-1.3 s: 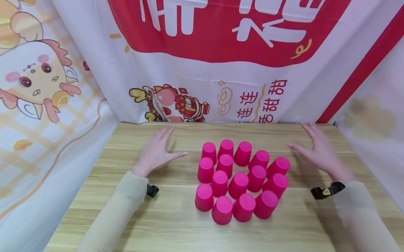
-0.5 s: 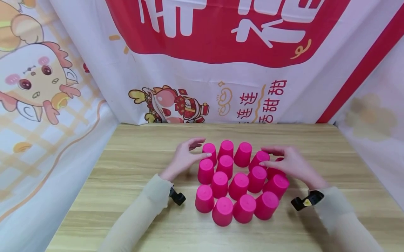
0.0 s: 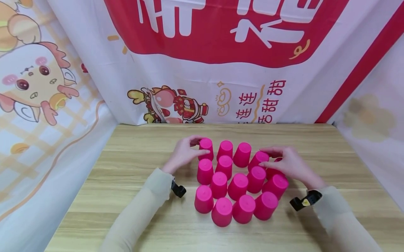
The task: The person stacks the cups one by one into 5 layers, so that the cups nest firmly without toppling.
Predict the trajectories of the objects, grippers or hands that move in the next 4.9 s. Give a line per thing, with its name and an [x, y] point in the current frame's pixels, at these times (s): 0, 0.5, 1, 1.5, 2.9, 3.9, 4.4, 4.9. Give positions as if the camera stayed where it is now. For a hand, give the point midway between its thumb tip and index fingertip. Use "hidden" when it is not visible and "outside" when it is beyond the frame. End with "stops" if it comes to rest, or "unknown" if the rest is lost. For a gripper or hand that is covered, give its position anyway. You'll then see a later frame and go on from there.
pink plastic cup: [206, 148] [191, 135] [188, 135] [187, 135] [188, 134] stops
pink plastic cup: [258, 160] [259, 160] [260, 158] [255, 126] [205, 134] stops
left hand: [204, 144] [189, 128] [185, 127] [185, 127] [184, 129] [183, 124] [205, 126] [222, 140]
right hand: [257, 157] [257, 157] [259, 153] [254, 120] [201, 129] [212, 113] [235, 120] [238, 141]

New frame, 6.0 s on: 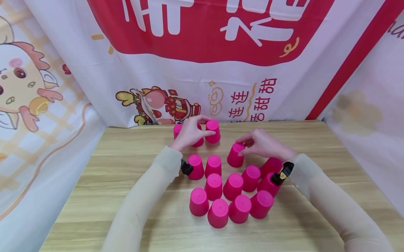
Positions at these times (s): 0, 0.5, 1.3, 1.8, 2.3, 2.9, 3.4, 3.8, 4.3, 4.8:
pink plastic cup: [237, 155] [236, 155] [233, 138] [229, 129] [226, 134] stops
left hand: [210, 126] [209, 129] [207, 122] [200, 133] [194, 150] [194, 156] stops
right hand: [234, 149] [233, 149] [232, 132] [226, 124] [222, 129] [222, 129] [235, 111] [257, 106] [269, 129] [269, 156]

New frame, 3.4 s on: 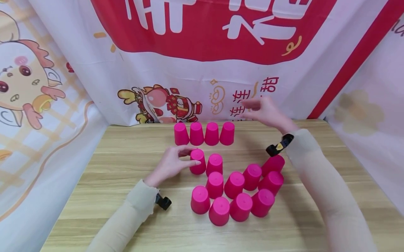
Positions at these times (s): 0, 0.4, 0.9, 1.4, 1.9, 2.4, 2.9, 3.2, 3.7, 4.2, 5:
pink plastic cup: [273, 165] [273, 165] [273, 165] [273, 165] [273, 163] [272, 150] [257, 127] [249, 127] [242, 134] stops
pink plastic cup: [198, 162] [197, 162] [197, 162] [197, 162] [198, 162] [197, 161] [198, 161] [197, 161] [198, 161] [197, 159] [186, 118]
left hand: [196, 155] [196, 155] [196, 155] [195, 155] [195, 155] [195, 155] [195, 155] [195, 155] [195, 155] [195, 152] [183, 110]
right hand: [236, 109] [259, 104] [271, 128] [270, 155] [272, 163] [269, 147] [255, 125] [246, 125] [238, 131] [238, 132] [249, 132]

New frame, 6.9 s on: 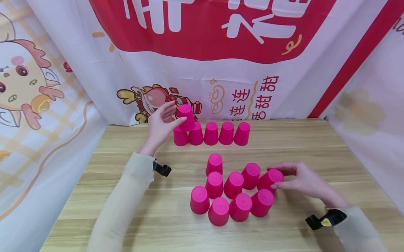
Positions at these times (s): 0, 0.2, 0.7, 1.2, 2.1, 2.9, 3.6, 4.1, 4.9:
pink plastic cup: [270, 180] [271, 173] [260, 141] [247, 119] [237, 116] stops
pink plastic cup: [199, 200] [199, 200] [199, 200] [199, 200] [200, 201] [196, 195] [190, 160] [198, 140] [198, 95]
left hand: [177, 109] [177, 114] [184, 138] [194, 170] [200, 195] [195, 190] [187, 155] [194, 136] [193, 89]
right hand: [267, 176] [267, 167] [260, 136] [246, 114] [233, 110] [245, 114] [247, 154] [246, 170] [246, 170]

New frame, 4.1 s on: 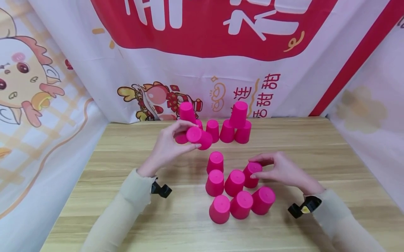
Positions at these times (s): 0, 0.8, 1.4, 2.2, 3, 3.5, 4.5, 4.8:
pink plastic cup: [199, 138] [199, 93] [203, 113] stops
pink plastic cup: [252, 174] [252, 175] [252, 175] [248, 147] [229, 97] [224, 109] [221, 114] [221, 114]
left hand: [195, 134] [194, 86] [200, 106] [201, 106] [204, 133] [211, 161] [210, 175] [214, 177]
right hand: [247, 168] [247, 169] [247, 169] [247, 140] [229, 90] [218, 101] [221, 101] [232, 106]

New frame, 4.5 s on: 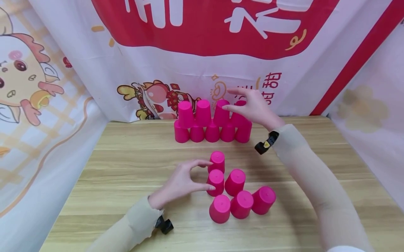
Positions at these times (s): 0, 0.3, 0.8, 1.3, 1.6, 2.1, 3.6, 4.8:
pink plastic cup: [215, 183] [215, 182] [215, 182] [208, 167] [200, 146] [192, 104] [193, 93] [193, 92]
pink plastic cup: [235, 182] [235, 182] [235, 182] [235, 182] [234, 183] [235, 184] [239, 169] [236, 91]
left hand: [210, 174] [214, 177] [214, 177] [204, 161] [195, 140] [188, 98] [189, 83] [183, 93]
right hand: [222, 100] [233, 105] [238, 137] [232, 172] [230, 179] [231, 179] [238, 163] [234, 79]

